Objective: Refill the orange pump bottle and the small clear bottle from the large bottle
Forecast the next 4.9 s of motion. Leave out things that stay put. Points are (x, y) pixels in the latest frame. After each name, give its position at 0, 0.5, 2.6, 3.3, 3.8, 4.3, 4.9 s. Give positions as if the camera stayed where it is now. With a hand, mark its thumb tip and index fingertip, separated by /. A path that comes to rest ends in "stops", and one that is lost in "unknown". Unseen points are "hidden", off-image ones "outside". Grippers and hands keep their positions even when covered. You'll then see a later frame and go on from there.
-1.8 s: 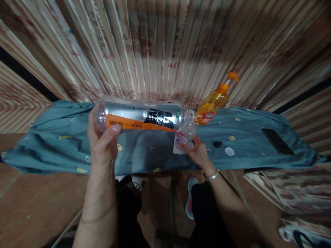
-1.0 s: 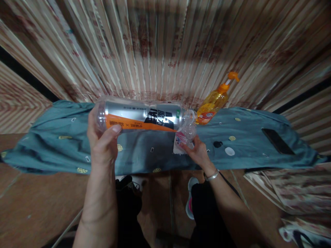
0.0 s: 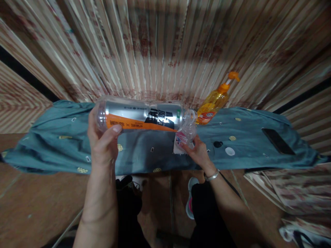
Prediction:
large clear bottle with silver and orange label: (143, 115) (143, 115) hidden (145, 117) (146, 116) (149, 115) (152, 115)

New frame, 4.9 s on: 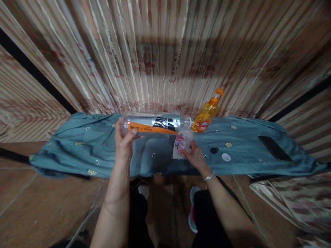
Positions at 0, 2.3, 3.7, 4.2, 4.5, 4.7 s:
left hand: (137, 129)/(127, 118) (135, 129)/(130, 121) (135, 128)/(131, 123) unknown

